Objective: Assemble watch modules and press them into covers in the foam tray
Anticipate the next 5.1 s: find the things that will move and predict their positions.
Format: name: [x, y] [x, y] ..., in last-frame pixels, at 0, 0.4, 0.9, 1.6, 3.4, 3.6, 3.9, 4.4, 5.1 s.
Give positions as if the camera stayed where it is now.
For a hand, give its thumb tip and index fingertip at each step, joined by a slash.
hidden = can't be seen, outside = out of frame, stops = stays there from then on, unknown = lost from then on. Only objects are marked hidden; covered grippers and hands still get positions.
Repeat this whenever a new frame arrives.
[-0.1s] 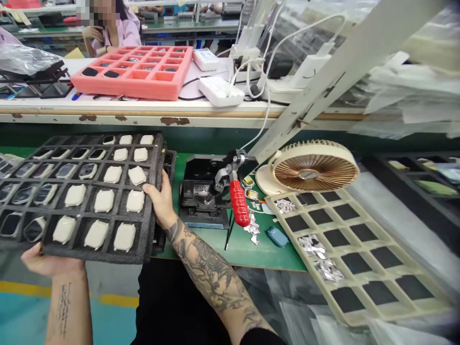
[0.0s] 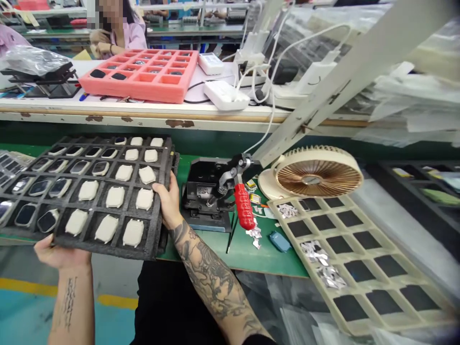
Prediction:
black foam grid tray: [88, 192] [119, 190] [117, 195] [110, 186] stops
black tweezers: [232, 235] [232, 235] [232, 235] [232, 235] [293, 249] [288, 247] [267, 240] [266, 246] [266, 251]
left hand: [50, 234]/[67, 210] [74, 224]/[84, 220] [16, 209]/[27, 214] [100, 159]/[104, 159] unknown
right hand: [153, 182]/[161, 168] [159, 226]/[171, 204] [148, 256]/[169, 224] [224, 243]/[224, 233] [277, 245]/[271, 237] [274, 244]/[270, 236] [258, 239]/[251, 233] [254, 243]/[249, 236] [247, 247]/[247, 242]

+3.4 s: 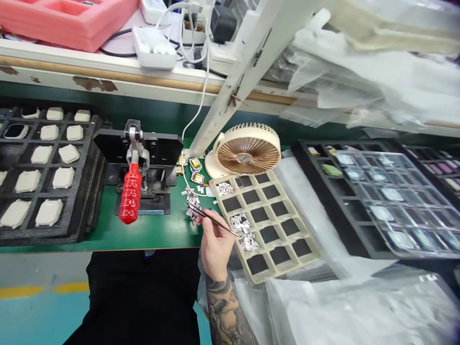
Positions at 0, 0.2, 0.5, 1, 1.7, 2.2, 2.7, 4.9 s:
black tweezers: [214, 221] [209, 221] [191, 217] [188, 223] [188, 227] [186, 228] [192, 222] [175, 208]
watch module with yellow-edged battery: hidden hidden [142, 219] hidden hidden hidden hidden [172, 230]
right hand: [204, 218]/[202, 212] [201, 218]/[200, 211] [186, 215]/[182, 210] [181, 220]/[178, 213] [177, 224]/[176, 219] [174, 222]/[171, 220] [183, 219]/[183, 216] [235, 222]/[234, 224]

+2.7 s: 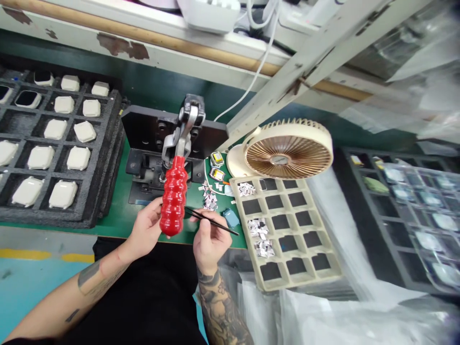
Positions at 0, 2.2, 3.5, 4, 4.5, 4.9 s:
black tweezers: [214, 223] [191, 203] stops
watch module with yellow-edged battery: hidden [189, 227] [173, 221] [172, 216] [170, 211] [169, 207]
cream watch cover: hidden hidden hidden outside outside [167, 227]
left hand: [175, 213]/[176, 198] [194, 230]/[193, 227] [178, 227]/[168, 220] unknown
right hand: [204, 218]/[204, 215] [263, 231]/[259, 231] [177, 243]/[185, 221] outside outside [176, 235]/[168, 229]

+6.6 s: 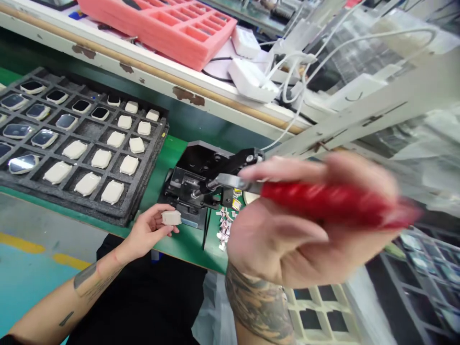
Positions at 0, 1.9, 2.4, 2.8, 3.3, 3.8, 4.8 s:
black tweezers: [206, 228] hidden hidden [230, 245] [242, 272] [211, 244] outside
red-handled press lever: [334, 204] [233, 187] [216, 208] stops
assembled cream watch case: hidden [85, 129] [97, 131] [97, 131] [97, 131] [97, 131] hidden
left hand: [176, 226]/[173, 212] [92, 129]/[96, 124] unknown
right hand: [292, 224]/[315, 171] [205, 202]/[212, 205] [207, 235]/[210, 222] [222, 257]/[225, 246] [215, 246]/[215, 240] [200, 238]/[200, 233] [338, 297]/[312, 297]

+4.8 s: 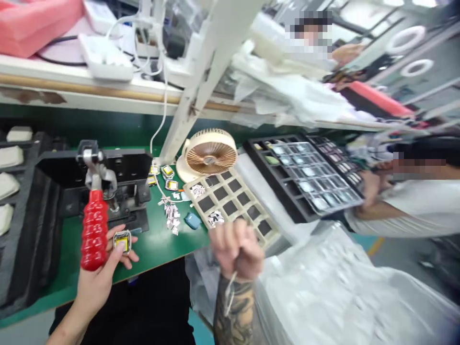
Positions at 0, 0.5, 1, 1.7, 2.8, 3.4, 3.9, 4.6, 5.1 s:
black tweezers: [231, 286] [161, 228] [151, 224] stops
watch module with yellow-edged battery: [122, 241] [125, 242] [127, 242] [139, 252] hidden hidden [131, 241] [131, 240] [126, 247]
cream watch cover: hidden hidden hidden hidden hidden [351, 274] [292, 276] [130, 236] [126, 244]
left hand: [123, 242]/[122, 226] [129, 244]/[128, 235] [131, 244]/[126, 234] [140, 253]/[144, 251] unknown
right hand: [239, 225]/[230, 233] [162, 227]/[153, 221] [220, 215]/[216, 213] [165, 234]/[162, 227] [333, 289]/[325, 274] [335, 270]/[349, 269] [299, 281]/[297, 273] [140, 243]/[137, 227] [138, 239]/[133, 236]

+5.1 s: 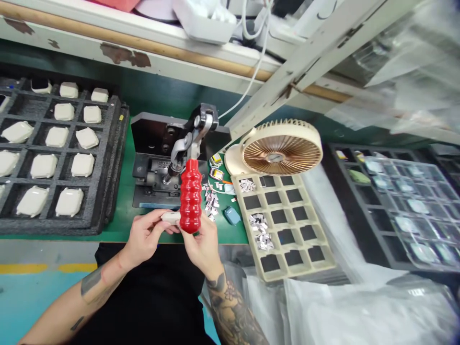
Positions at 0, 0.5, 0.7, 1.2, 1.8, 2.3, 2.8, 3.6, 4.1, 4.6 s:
black tweezers: [191, 206] [191, 206] [191, 206] [191, 206] [191, 206] [191, 206] [191, 206] [191, 206] [211, 237] [220, 223]
red-handled press lever: [190, 196] [258, 177] [258, 5] [258, 5] [258, 5] [258, 5] [282, 27] [179, 200] stops
watch module with yellow-edged battery: hidden hidden hidden hidden [203, 214] [157, 217] [80, 210] [27, 109] stops
cream watch cover: hidden hidden hidden hidden [203, 212] [157, 216] [79, 208] [27, 107] stops
watch module with yellow-edged battery: [171, 220] [160, 225] [150, 224] hidden hidden hidden hidden hidden hidden hidden
cream watch cover: [171, 218] [160, 222] [150, 222] hidden hidden hidden hidden hidden hidden hidden
left hand: [169, 218]/[175, 214] [168, 232]/[160, 218] [155, 230]/[153, 216] unknown
right hand: [184, 218]/[180, 213] [206, 207]/[189, 125] [191, 219]/[189, 196] [155, 202]/[158, 196] [205, 222]/[206, 204] [165, 225]/[160, 209] unknown

